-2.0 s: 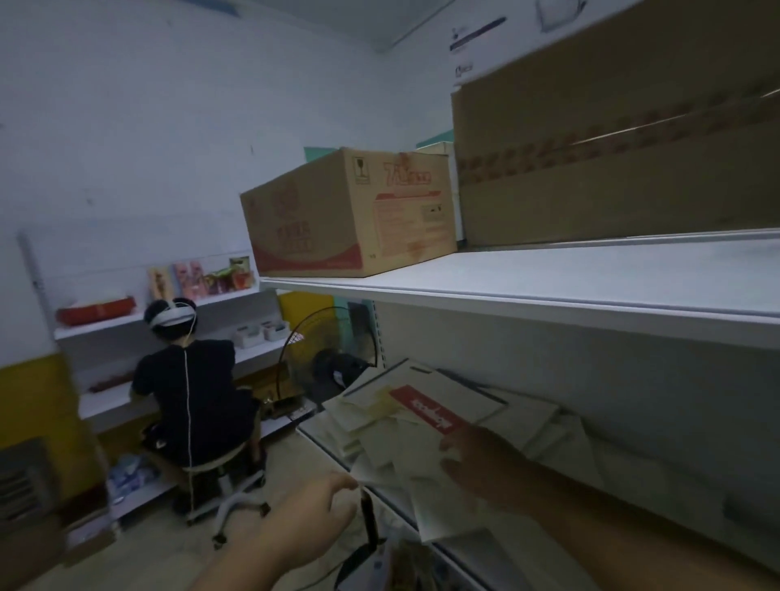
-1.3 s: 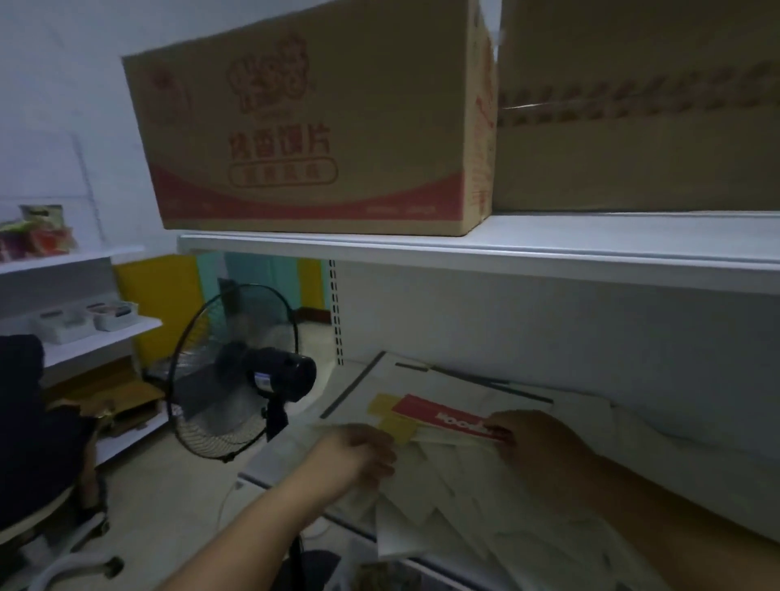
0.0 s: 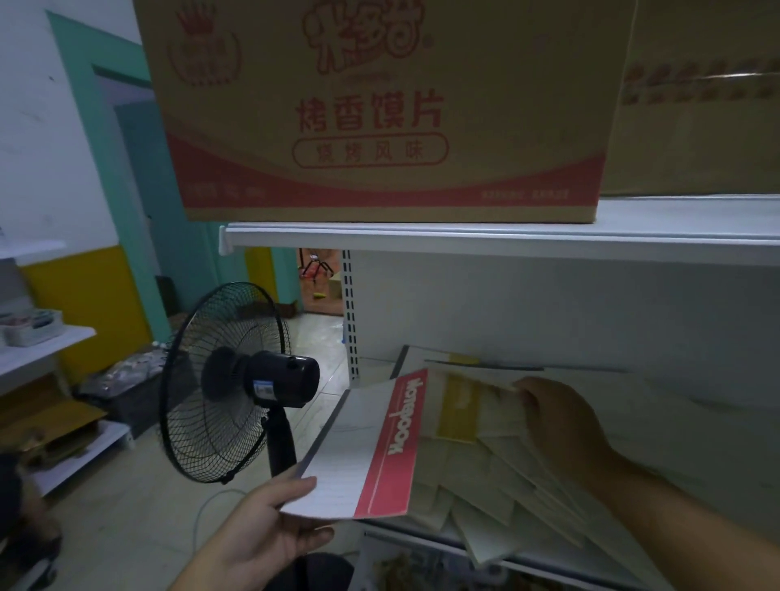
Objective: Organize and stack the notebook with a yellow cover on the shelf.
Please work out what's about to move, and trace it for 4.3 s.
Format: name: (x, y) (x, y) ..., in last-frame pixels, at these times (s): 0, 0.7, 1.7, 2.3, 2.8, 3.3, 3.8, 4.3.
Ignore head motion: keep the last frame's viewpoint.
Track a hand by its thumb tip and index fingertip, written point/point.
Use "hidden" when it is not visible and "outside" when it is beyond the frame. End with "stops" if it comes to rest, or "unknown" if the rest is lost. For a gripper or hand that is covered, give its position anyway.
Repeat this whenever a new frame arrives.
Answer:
notebook with red stripe: (363, 448) (397, 490) hidden hidden hidden hidden hidden hidden
notebook with yellow stripe: (461, 400) (390, 471) (341, 434) (699, 582) hidden hidden hidden hidden
notebook with yellow stripe: (436, 362) (436, 362) (423, 353) (690, 557) outside hidden hidden outside
left hand: (323, 493)/(342, 463) (344, 500)/(358, 493) (301, 468)/(311, 442) outside/(644, 555) outside unknown
right hand: (526, 391)/(517, 392) (450, 443)/(437, 446) (474, 378)/(459, 360) (762, 586)/(742, 545) unknown

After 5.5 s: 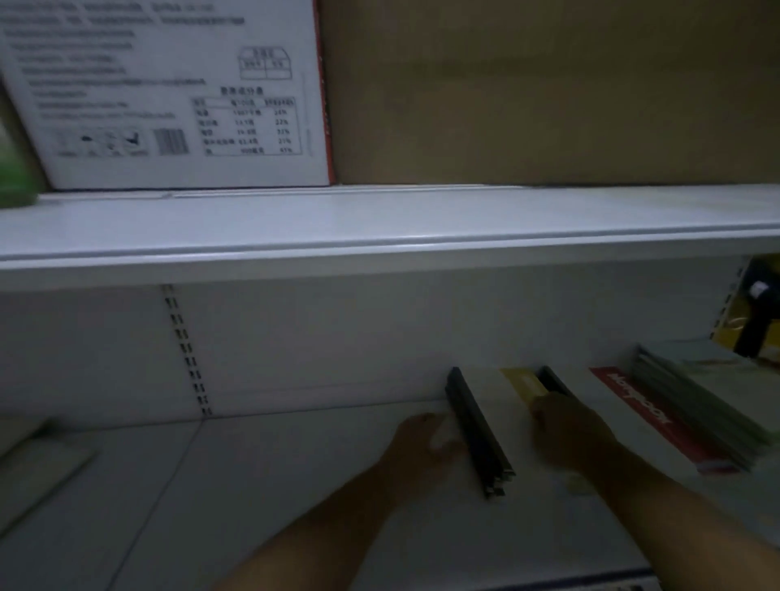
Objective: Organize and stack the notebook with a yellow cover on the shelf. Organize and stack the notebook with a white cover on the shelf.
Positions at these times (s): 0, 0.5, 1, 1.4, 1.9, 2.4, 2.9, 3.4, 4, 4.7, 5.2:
left hand: (458, 433)/(443, 405) outside outside outside outside outside outside outside outside outside outside
right hand: (532, 417)/(534, 417) (57, 571)/(53, 507) outside outside outside outside outside outside outside outside outside

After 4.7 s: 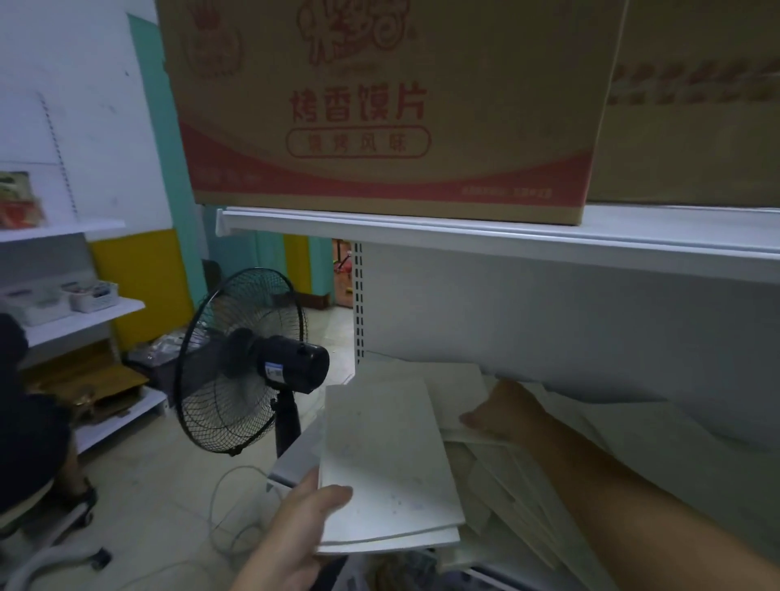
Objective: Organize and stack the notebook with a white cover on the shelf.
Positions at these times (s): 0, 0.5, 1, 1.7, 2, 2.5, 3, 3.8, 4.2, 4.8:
plain white notebook: (388, 478) (380, 454) hidden hidden hidden hidden hidden hidden hidden hidden
plain white notebook: (385, 459) (378, 438) hidden hidden hidden hidden hidden hidden hidden hidden
plain white notebook: (441, 400) (549, 384) outside hidden hidden outside outside outside outside outside
left hand: (364, 497)/(358, 462) (343, 458)/(339, 419) outside/(628, 509) unknown
right hand: (458, 414)/(493, 389) (638, 369)/(621, 355) outside unknown

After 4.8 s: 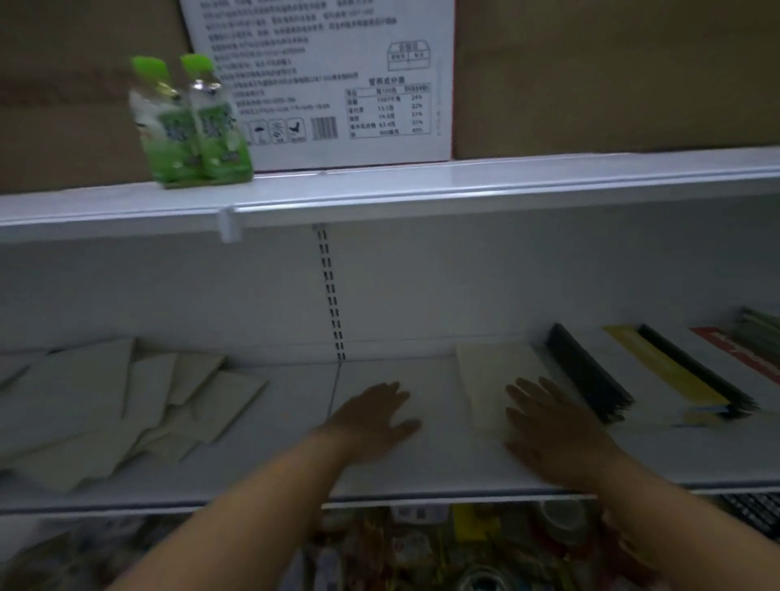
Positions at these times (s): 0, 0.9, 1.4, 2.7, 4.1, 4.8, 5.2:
plain white notebook: (67, 396) (67, 396) (55, 400) outside outside outside outside
left hand: (419, 416)/(409, 381) outside outside outside outside outside outside
right hand: (503, 422)/(531, 440) (72, 469)/(86, 437) (83, 389)/(119, 385) outside outside outside outside

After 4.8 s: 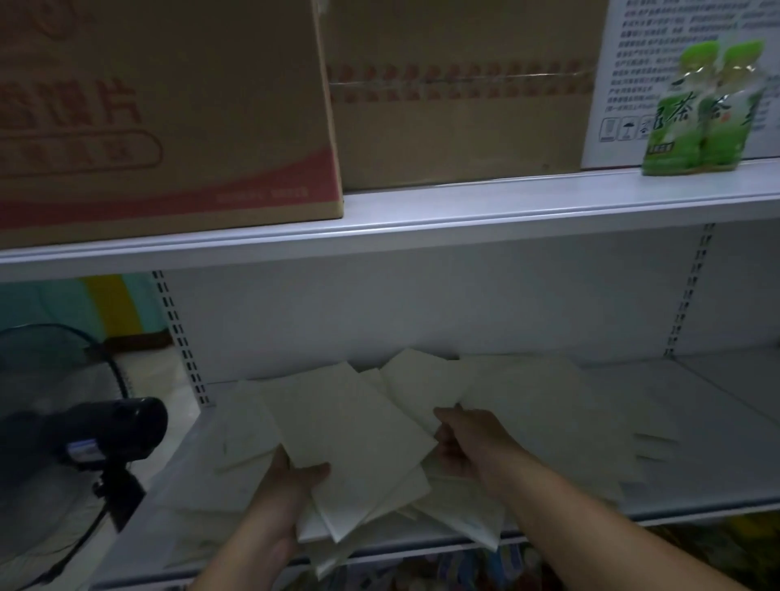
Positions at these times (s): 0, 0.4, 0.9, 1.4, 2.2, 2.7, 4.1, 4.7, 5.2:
plain white notebook: (427, 388) (458, 357) (624, 495) outside outside outside outside outside outside
left hand: (332, 468)/(319, 430) (335, 461)/(319, 407) (635, 549)/(581, 451) outside outside outside/(751, 384) outside/(752, 384) outside (555, 404)/(531, 394)
right hand: (432, 414)/(438, 433) (504, 351)/(491, 355) (668, 482)/(655, 470) outside outside outside outside outside (638, 412)/(609, 391)

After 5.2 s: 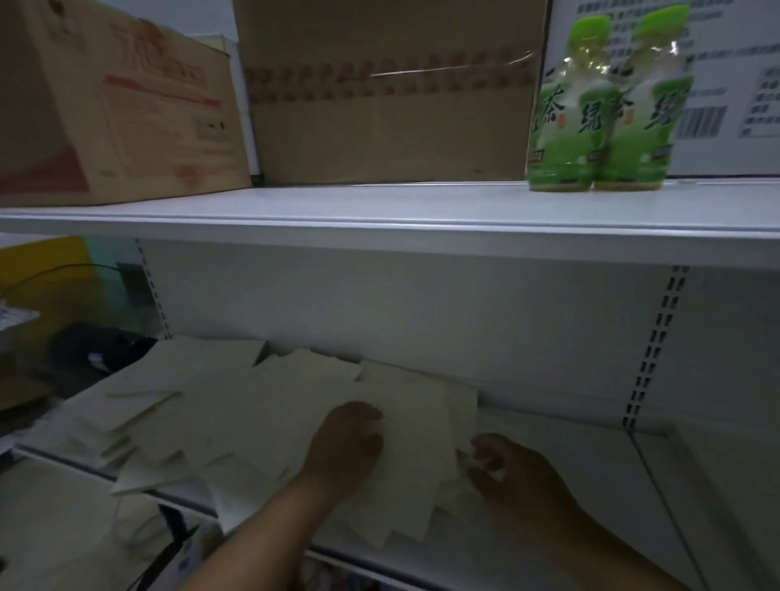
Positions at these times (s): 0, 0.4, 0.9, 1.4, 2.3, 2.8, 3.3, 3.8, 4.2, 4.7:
plain white notebook: (396, 433) (386, 432) (325, 410) (318, 454) (298, 441) (312, 505) hidden hidden hidden hidden
plain white notebook: (439, 392) (439, 392) (432, 410) (452, 434) (314, 413) (361, 422) hidden hidden hidden hidden
plain white notebook: hidden (381, 488) (381, 488) (381, 488) (408, 455) (443, 504) (506, 483) (638, 527) (629, 500) (629, 494)
left hand: (378, 427)/(377, 413) (364, 411)/(355, 365) (304, 393)/(313, 377) (305, 407)/(313, 391) (276, 411)/(296, 393) (330, 454)/(351, 412) (460, 492)/(478, 448) (611, 536)/(608, 504) outside/(578, 450) (579, 543)/(572, 472)
right hand: (461, 466)/(463, 436) (460, 433)/(483, 424) (440, 425)/(461, 434) (507, 388)/(495, 373) (427, 438)/(434, 421) (496, 407)/(487, 385) (544, 472)/(551, 474) (661, 533)/(684, 512) (653, 498)/(692, 459) (652, 580)/(653, 474)

